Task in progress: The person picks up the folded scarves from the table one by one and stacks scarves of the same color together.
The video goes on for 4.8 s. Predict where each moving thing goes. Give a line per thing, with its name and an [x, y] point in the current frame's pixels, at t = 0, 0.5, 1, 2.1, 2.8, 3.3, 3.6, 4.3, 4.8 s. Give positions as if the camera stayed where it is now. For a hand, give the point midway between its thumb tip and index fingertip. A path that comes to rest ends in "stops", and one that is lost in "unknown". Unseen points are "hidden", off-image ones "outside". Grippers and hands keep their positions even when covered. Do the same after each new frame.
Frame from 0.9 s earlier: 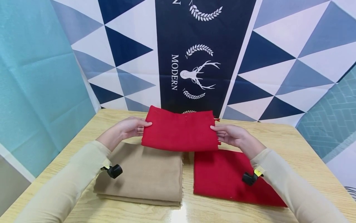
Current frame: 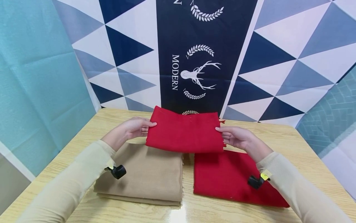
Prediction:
folded red scarf: [186, 132] [189, 132] [193, 133] [201, 134] [205, 133] [208, 134] [210, 135] [215, 137] [217, 137]
left hand: [162, 123] [165, 124] [168, 124] [177, 124] [180, 124] [184, 125] [186, 126] [190, 128] [192, 128]
right hand: [222, 126] [226, 127] [230, 128] [239, 129] [241, 129] [244, 129] [247, 130] [252, 132] [254, 132]

